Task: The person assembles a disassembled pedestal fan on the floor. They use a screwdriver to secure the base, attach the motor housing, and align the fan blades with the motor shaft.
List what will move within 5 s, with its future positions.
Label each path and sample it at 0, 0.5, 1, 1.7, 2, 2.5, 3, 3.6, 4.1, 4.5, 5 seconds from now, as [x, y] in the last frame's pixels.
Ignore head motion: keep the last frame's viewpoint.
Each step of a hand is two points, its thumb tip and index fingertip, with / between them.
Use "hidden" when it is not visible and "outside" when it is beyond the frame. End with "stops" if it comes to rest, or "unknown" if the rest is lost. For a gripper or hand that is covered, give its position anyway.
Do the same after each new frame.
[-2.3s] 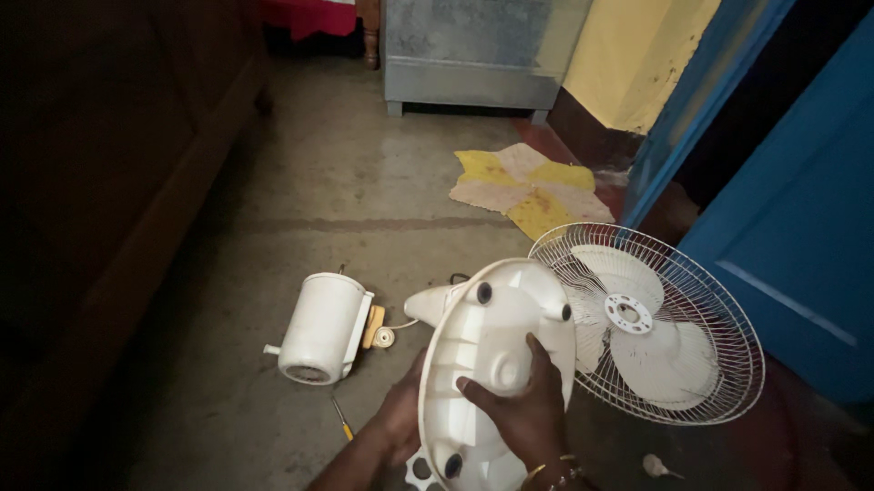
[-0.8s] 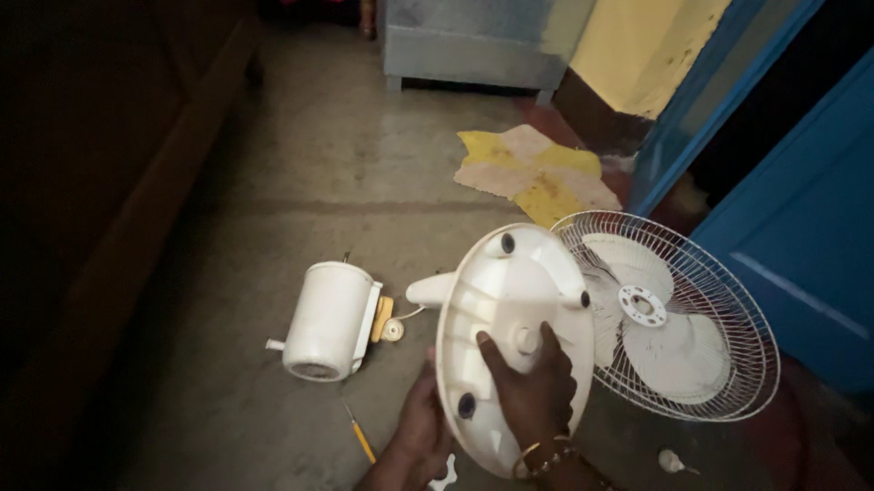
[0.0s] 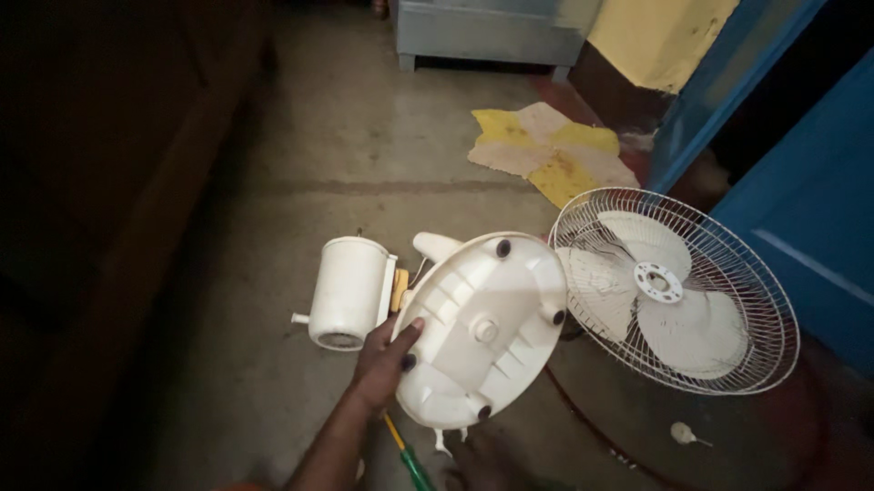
white star-shaped locking nut: [449, 436] [469, 435] [470, 338] stops
left hand: [419, 326]/[428, 320] [408, 329]/[415, 322] [371, 295]/[400, 306] [378, 292]/[404, 302] [379, 294]/[402, 290] [379, 294]/[400, 292] [380, 294]/[400, 291] [376, 294]/[397, 292] [382, 293]/[402, 292] [377, 292]/[396, 291] [375, 293]/[394, 294]
right hand: [445, 480]/[444, 441] [457, 432]/[472, 392] [458, 359]/[484, 321] [453, 336]/[487, 347] [451, 352]/[469, 317] [485, 376]/[497, 323] [484, 369]/[497, 328] [469, 324]/[487, 345] [458, 343]/[488, 331] [476, 318]/[504, 327] [469, 321]/[482, 339]

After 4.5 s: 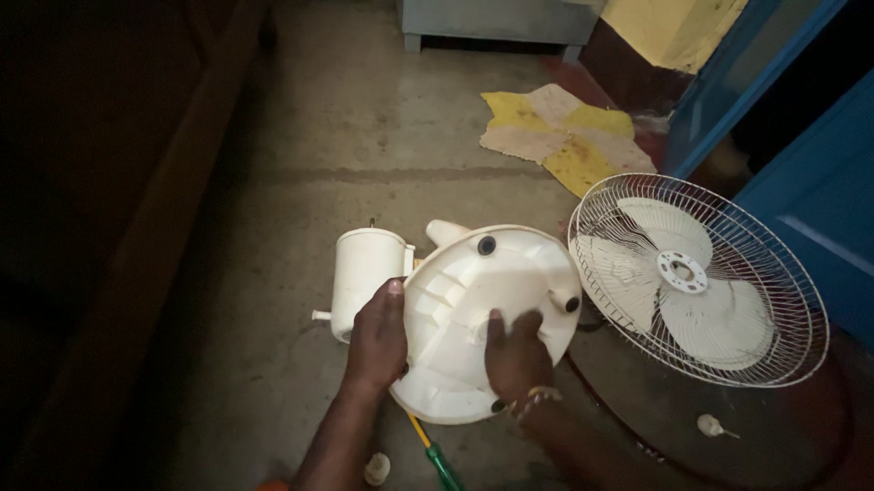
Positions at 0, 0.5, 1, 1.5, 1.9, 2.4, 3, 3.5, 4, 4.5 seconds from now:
left hand: [393, 284]/[411, 282] [391, 285]/[409, 285] [395, 283]/[413, 283] [399, 284]/[412, 282] [403, 284]/[421, 285] [398, 285]/[414, 284] [401, 283]/[418, 285] [403, 285]/[420, 285] [411, 285]/[426, 285] [419, 285]/[429, 287]
right hand: [493, 309]/[521, 317] [485, 311]/[497, 330] [477, 322]/[496, 311] [491, 322]/[520, 313] [476, 331]/[501, 318] [476, 342]/[506, 312] [511, 306]/[530, 317] [478, 351]/[494, 338] [484, 325]/[520, 320] [502, 311]/[530, 332]

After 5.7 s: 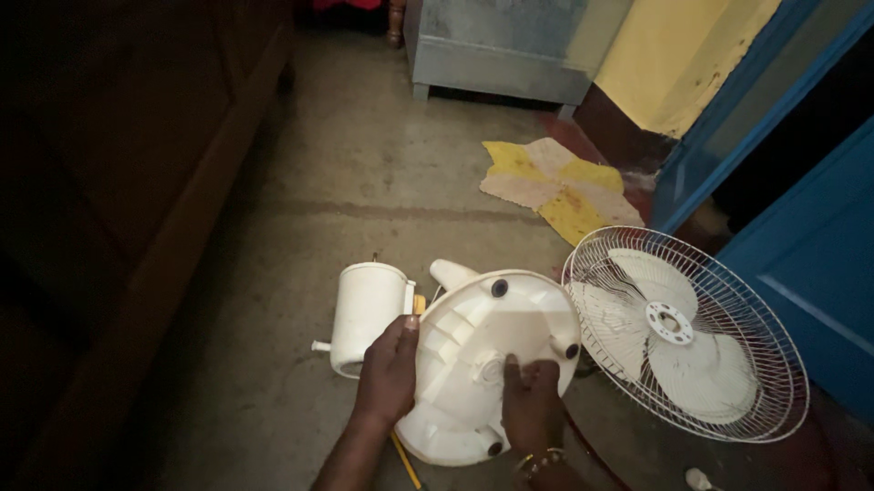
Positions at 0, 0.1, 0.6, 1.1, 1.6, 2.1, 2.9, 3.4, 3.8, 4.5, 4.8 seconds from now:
white fan base with stand column: [490, 366] [491, 366] [499, 370] [491, 377] [480, 387] [507, 388] [467, 374] [477, 384] [534, 433] stops
white fan motor housing: [369, 312] [369, 312] [369, 312] [369, 312] [375, 322] [368, 318] [502, 151] [591, 177] [667, 195] [700, 237] [636, 219]
white star-shaped locking nut: [494, 371] [492, 370] [505, 376] [491, 398] [491, 398] hidden hidden hidden hidden hidden hidden
left hand: [412, 319]/[422, 322] [411, 321]/[422, 327] [438, 328]/[444, 333] [392, 299]/[383, 295] [399, 324]/[338, 303] [390, 303]/[355, 288] [477, 220]/[473, 56] [527, 262]/[564, 82] [558, 281]/[659, 113] [633, 281]/[793, 196] [512, 224]/[486, 165]
right hand: [508, 358]/[525, 373] [493, 359]/[521, 363] [526, 350]/[526, 370] [527, 239]/[539, 239] [449, 303]/[470, 319] [470, 313]/[476, 304] [480, 377]/[523, 324] [488, 394]/[522, 325] [539, 343]/[571, 269] [580, 303]/[570, 253] [575, 287]/[564, 248]

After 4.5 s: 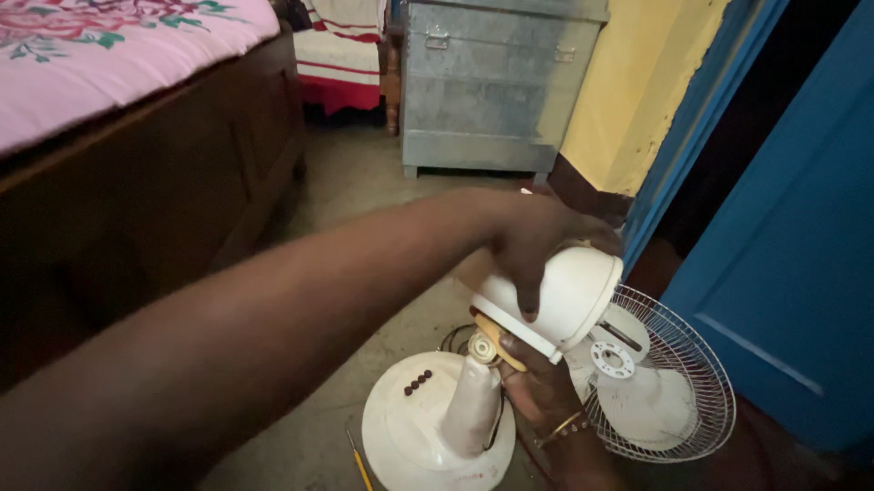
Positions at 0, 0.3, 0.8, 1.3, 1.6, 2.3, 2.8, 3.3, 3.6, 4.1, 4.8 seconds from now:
white fan motor housing: [549, 284] [530, 271] [553, 270] [528, 272] [529, 273] [528, 269] [505, 275] [552, 286] [541, 278] [536, 275] [532, 276]
small white round pivot cap: hidden outside outside [349, 480] [417, 388] [349, 469] [335, 486] stops
small white round pivot cap: hidden hidden hidden outside outside outside [367, 462] [400, 407] [461, 349] [484, 344] [485, 348]
left hand: [524, 319]/[631, 250] [437, 281]/[415, 240] outside [357, 479]/[357, 467] [429, 406]/[420, 377] [363, 465]/[366, 448] outside/[331, 489] [417, 426]/[406, 401] [453, 351]/[458, 349] [475, 347]/[473, 347] [473, 357]/[478, 333]
right hand: [508, 341]/[507, 301] [507, 329]/[503, 298] [529, 318]/[513, 297] [510, 327]/[498, 304] [509, 326]/[499, 301] [512, 324]/[504, 304] [505, 333]/[498, 314] [527, 328]/[515, 313] [520, 329]/[507, 311] [517, 328]/[498, 310] [512, 328]/[498, 310]

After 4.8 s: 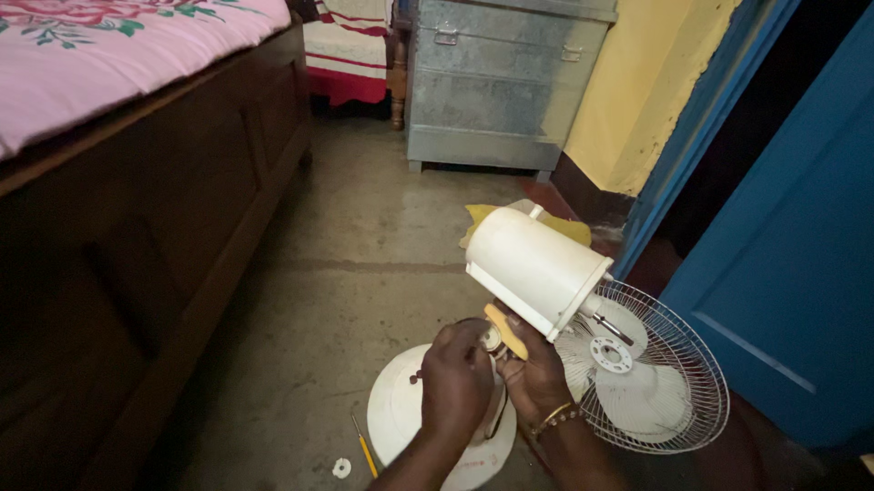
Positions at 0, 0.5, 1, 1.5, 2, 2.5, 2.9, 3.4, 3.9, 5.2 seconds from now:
white fan motor housing: [537, 270] [533, 269] [536, 270] [533, 268] [531, 269] [519, 263] [504, 270] [523, 272] stops
left hand: [477, 347]/[482, 324] [482, 349]/[480, 330] [491, 347]/[476, 328] [493, 341]/[478, 340] [490, 358]/[481, 338] [498, 343]/[491, 335] [496, 349]/[494, 340] [500, 355]/[486, 342] [509, 355]/[487, 336] [501, 355]/[489, 342]
right hand: [515, 321]/[501, 303] [515, 321]/[504, 305] [514, 319]/[501, 303] [515, 321]/[504, 307] [518, 322]/[509, 308] [520, 321]/[521, 299] [517, 326]/[517, 302] stops

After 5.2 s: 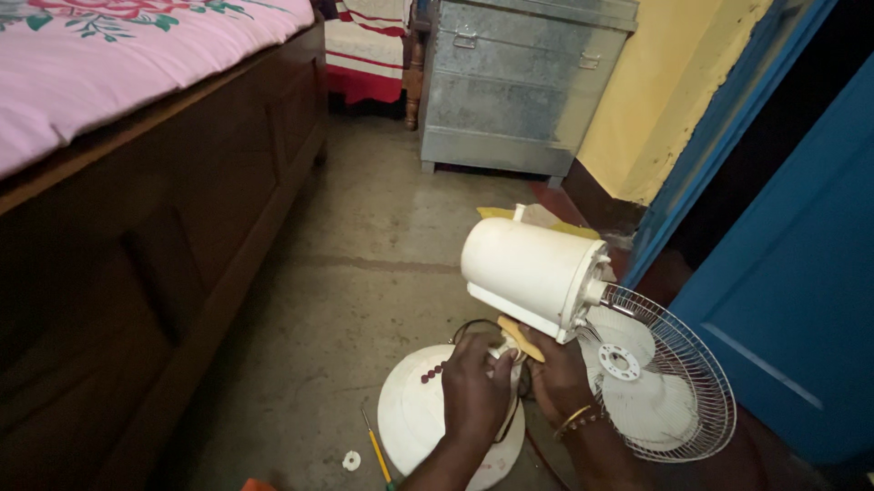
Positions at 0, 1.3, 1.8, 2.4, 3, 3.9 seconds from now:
white fan motor housing: [533, 277] [531, 279] [547, 266] [540, 279] [564, 288] [577, 282]
small white round pivot cap: [507, 346] [506, 348] [476, 322] hidden hidden [477, 351]
left hand: [512, 356]/[501, 343] [524, 357]/[500, 343] [477, 320]/[472, 313] [533, 291]/[519, 285] [490, 238]/[524, 254] [479, 354]/[483, 350]
right hand: [532, 328]/[524, 311] [524, 338]/[518, 323] [532, 321]/[538, 295] [507, 339]/[557, 300] [514, 367]/[502, 340] [525, 318]/[524, 303]

